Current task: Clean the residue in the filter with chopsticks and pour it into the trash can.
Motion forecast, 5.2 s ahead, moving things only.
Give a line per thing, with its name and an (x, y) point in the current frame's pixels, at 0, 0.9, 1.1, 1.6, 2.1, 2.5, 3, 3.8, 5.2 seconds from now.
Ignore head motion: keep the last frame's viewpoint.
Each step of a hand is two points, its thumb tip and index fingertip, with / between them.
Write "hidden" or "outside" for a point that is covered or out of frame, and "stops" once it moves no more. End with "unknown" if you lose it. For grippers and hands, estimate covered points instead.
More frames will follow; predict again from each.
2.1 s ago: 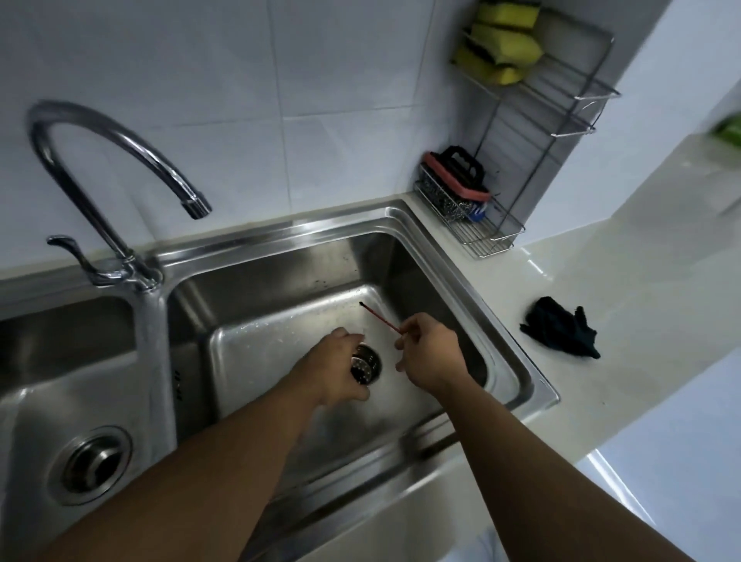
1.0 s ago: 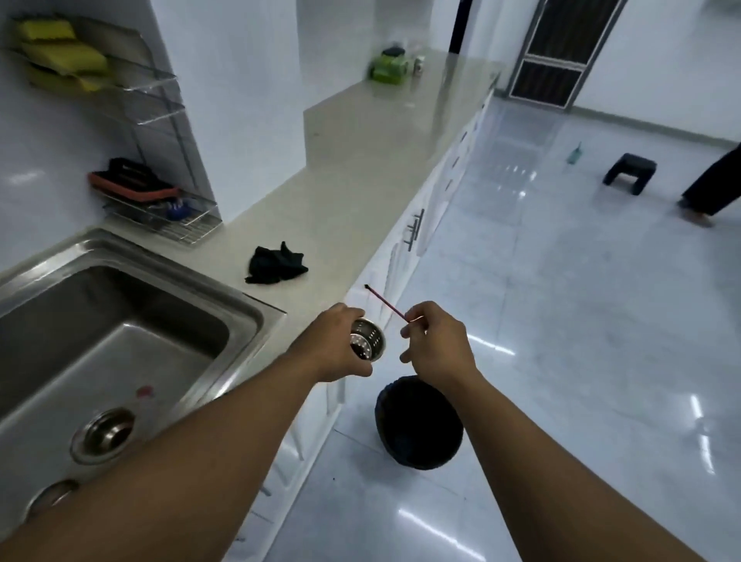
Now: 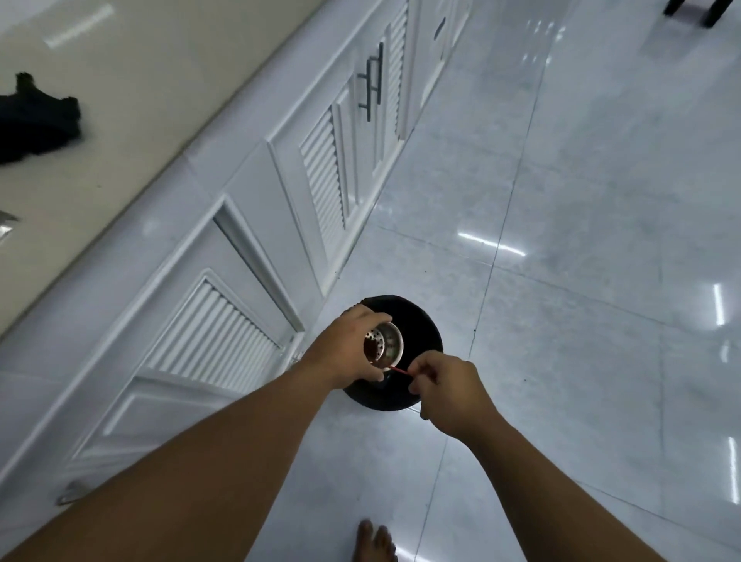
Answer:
perforated metal sink strainer: (383, 345) (381, 357) (388, 358) (385, 360) (376, 358) (372, 360) stops
left hand: (384, 379)/(390, 315) (380, 380)/(391, 329) (385, 383)/(396, 334) (383, 380)/(395, 334) (374, 383)/(385, 333) (373, 388)/(381, 335) (369, 388)/(377, 334) (370, 383)/(375, 329) (371, 388)/(374, 336)
right hand: (428, 378)/(410, 378) (418, 367)/(412, 368) (410, 377)/(402, 374) (405, 373)/(401, 370) (413, 371)/(409, 368) (412, 372)/(407, 368) (409, 376)/(405, 371) (411, 376)/(405, 369) (390, 380)/(385, 372)

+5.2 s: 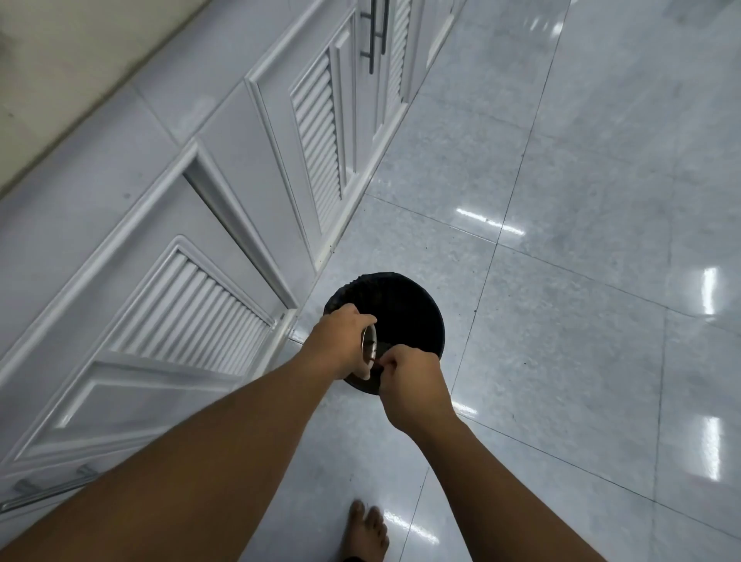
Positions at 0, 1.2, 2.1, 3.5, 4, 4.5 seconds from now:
perforated metal sink strainer: (368, 345) outside hidden outside outside outside
left hand: (369, 375)/(373, 317) outside unknown

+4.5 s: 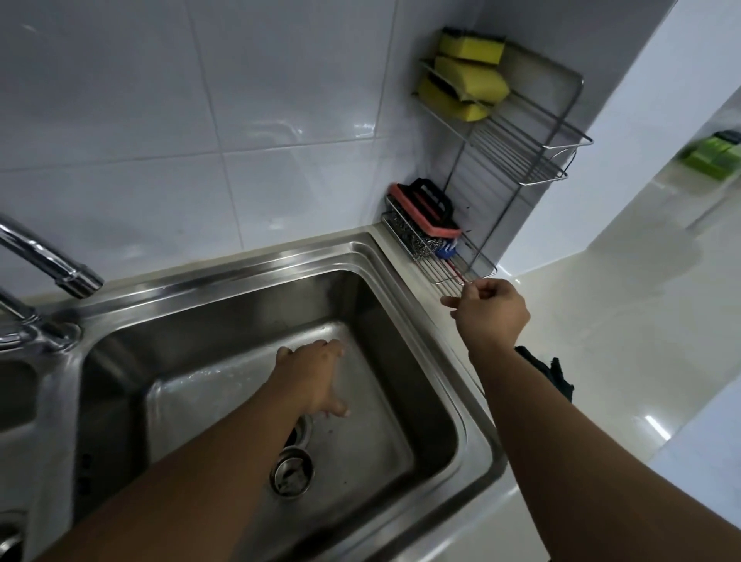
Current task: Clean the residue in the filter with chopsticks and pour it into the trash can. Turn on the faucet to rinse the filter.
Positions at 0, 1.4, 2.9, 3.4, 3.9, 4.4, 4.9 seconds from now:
perforated metal sink strainer: (226, 492) (226, 492) (226, 492) (212, 502) (229, 399) (233, 391) (237, 411)
chrome faucet lever: (9, 340) (9, 340) outside outside outside stops
left hand: (352, 411)/(342, 349) (290, 441)/(278, 380) (32, 379)/outside (26, 382)/outside (171, 398)/(159, 377) (200, 376)/(236, 391) (210, 384)/(236, 387)
right hand: (477, 289)/(470, 288) (451, 296)/(480, 313) (194, 488)/(208, 450) (208, 515)/(207, 473) (204, 436)/(225, 396) (199, 424)/(201, 389) (229, 409)/(211, 407)

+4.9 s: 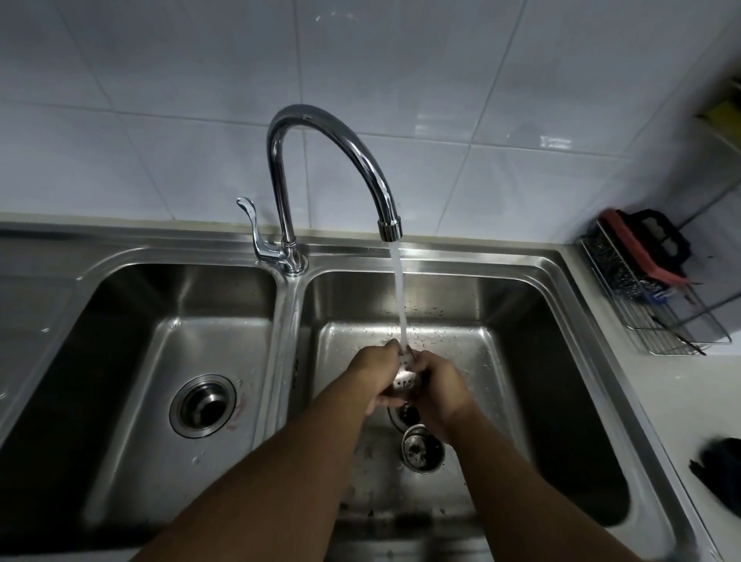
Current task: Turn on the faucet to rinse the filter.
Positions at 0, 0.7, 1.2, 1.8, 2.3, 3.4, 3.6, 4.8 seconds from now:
perforated metal sink strainer: (423, 448) (423, 448) (423, 448) (423, 448) (423, 448) (421, 450) (416, 448) (409, 386)
perforated metal sink strainer: (405, 375) (401, 373) (408, 358) (398, 365) (406, 371) (373, 410) (364, 427) (352, 436)
left hand: (396, 343)/(412, 354) (391, 346)/(409, 359) (395, 339)/(411, 354) (384, 360)/(384, 355) (389, 361)/(388, 356) (356, 399)/(354, 393) (345, 412)/(340, 403) (389, 390)/(389, 385)
right hand: (410, 371)/(389, 363) (402, 351)/(391, 356) (383, 381)/(394, 344) (381, 389)/(404, 343) (391, 394)/(412, 353) (410, 439)/(421, 401) (405, 453)/(429, 417) (394, 406)/(410, 374)

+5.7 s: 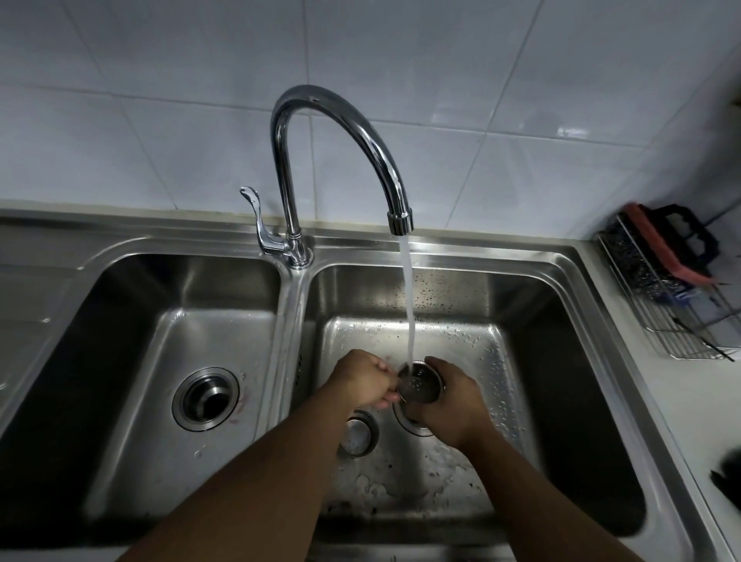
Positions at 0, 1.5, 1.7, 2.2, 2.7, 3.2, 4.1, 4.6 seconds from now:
perforated metal sink strainer: (419, 384) (422, 373) (416, 377) (417, 408) (421, 460) (416, 465) stops
left hand: (394, 384)/(391, 381) (389, 372)/(390, 370) (389, 365)/(391, 365) (391, 396)/(392, 391) (365, 349)/(367, 343) (308, 293)/(311, 287) (270, 225)/(268, 214) (289, 271)/(284, 244)
right hand: (404, 408)/(419, 365) (411, 392)/(428, 357) (400, 393)/(421, 357) (405, 438)/(424, 387) (417, 457)/(433, 426) (389, 424)/(397, 416) (285, 348)/(302, 344) (333, 395)/(351, 379)

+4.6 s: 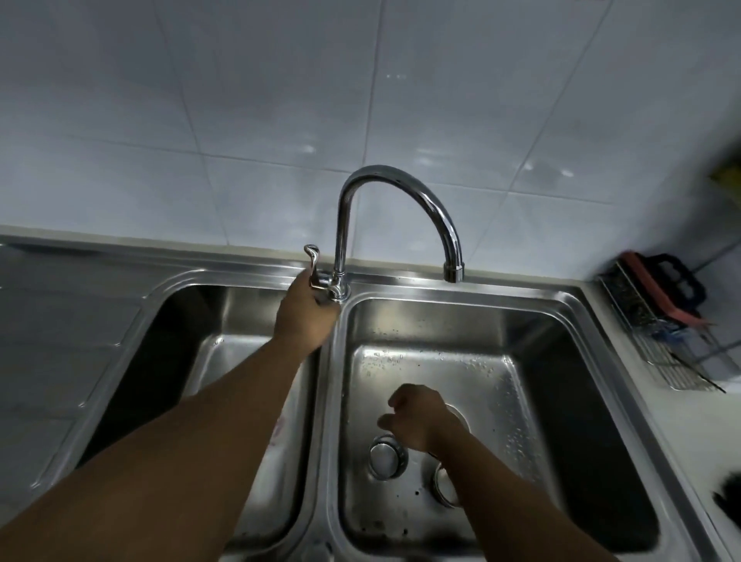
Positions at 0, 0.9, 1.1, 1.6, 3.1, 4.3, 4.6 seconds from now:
perforated metal sink strainer: (447, 486) (445, 482) (442, 484) (429, 488) (441, 491) stops
left hand: (342, 305)/(337, 282) (358, 394)/(335, 341) (358, 394)/(335, 341) (357, 395)/(337, 340) (423, 398)/(406, 364) (575, 434)/(575, 393) (625, 451)/(623, 414)
right hand: (376, 418)/(388, 404) (446, 477)/(460, 448) (435, 484)/(454, 456) (422, 488)/(434, 459) (483, 445)/(502, 414) (612, 457)/(622, 415) (674, 469)/(679, 438)

